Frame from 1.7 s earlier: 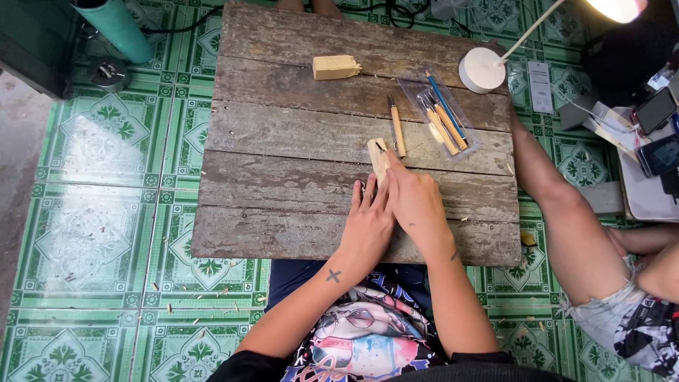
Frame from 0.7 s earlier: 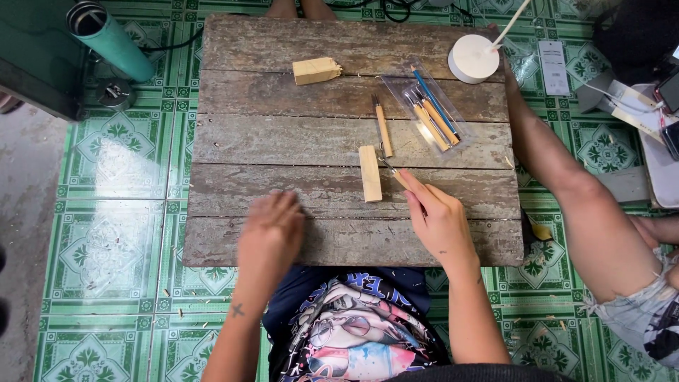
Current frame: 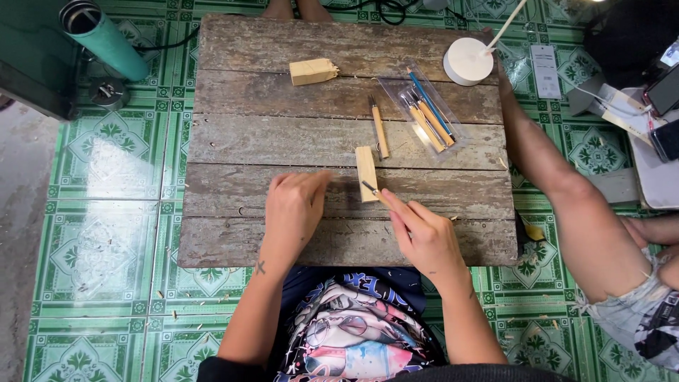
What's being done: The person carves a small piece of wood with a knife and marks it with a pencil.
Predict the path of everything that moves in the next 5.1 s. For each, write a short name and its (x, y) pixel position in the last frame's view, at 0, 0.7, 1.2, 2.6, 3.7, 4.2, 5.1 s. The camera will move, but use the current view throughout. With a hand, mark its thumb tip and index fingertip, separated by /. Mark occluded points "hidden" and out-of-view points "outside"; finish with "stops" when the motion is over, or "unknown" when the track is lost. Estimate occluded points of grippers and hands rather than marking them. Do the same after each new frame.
small light wood block: (366, 173) (365, 172) (361, 172) (368, 176) (392, 191) stops
wooden-handled carving knife: (386, 203) (376, 188) (371, 179) (395, 197) (423, 201) (406, 200) (398, 198)
left hand: (324, 181)/(333, 178) (363, 214)/(372, 192) (359, 214)/(372, 192) (244, 215)/(247, 212) (393, 222)/(402, 204) (391, 225)/(403, 203) (389, 230)/(404, 214)
right hand: (391, 213)/(378, 194) (383, 199)/(374, 177) (374, 197)/(368, 174) (403, 213)/(390, 189) (428, 216)/(421, 191) (414, 217)/(408, 194) (408, 221)/(397, 195)

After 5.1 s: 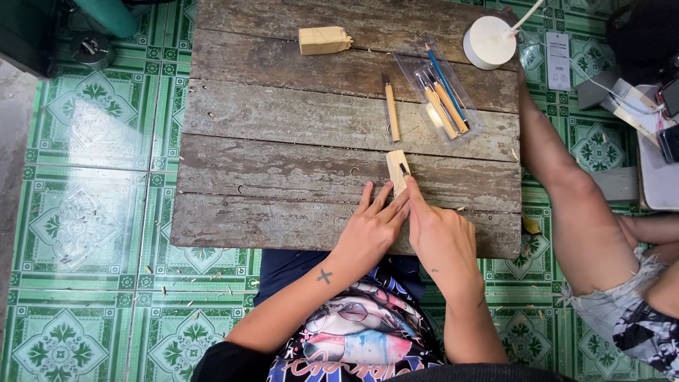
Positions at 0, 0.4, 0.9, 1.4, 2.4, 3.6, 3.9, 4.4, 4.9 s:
right hand: (418, 210)/(408, 181) (419, 202)/(407, 173) (414, 197)/(405, 170) (415, 197)/(405, 170) (413, 194)/(404, 167) (419, 212)/(408, 183) (421, 213)/(407, 184) (422, 209)/(409, 182) (419, 204)/(406, 175)

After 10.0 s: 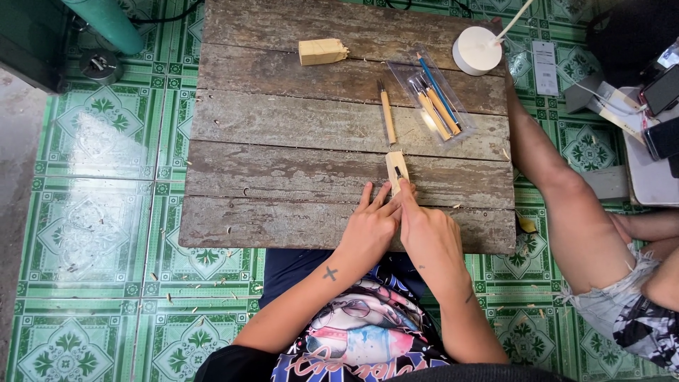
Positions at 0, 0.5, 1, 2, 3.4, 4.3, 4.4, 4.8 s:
right hand: (410, 210)/(401, 182) (409, 207)/(399, 178) (406, 195)/(400, 169) (411, 198)/(414, 175) (415, 192)/(411, 176) (406, 186)/(406, 172) stops

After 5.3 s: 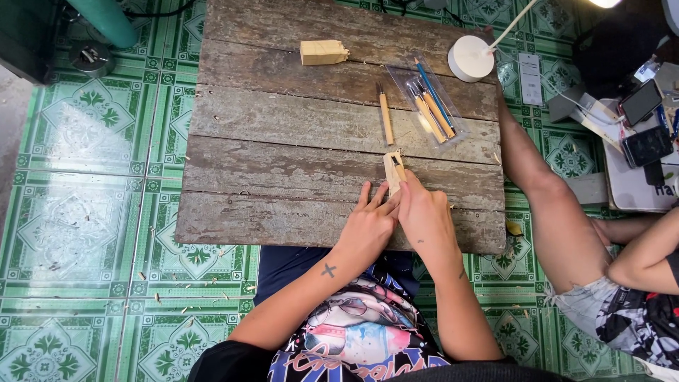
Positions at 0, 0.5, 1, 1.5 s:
wooden-handled carving knife: (401, 174) (401, 174) (400, 175) (414, 189)
right hand: (405, 182)/(403, 172) (402, 184)/(401, 171) (403, 184)/(400, 170) (415, 201)/(417, 176)

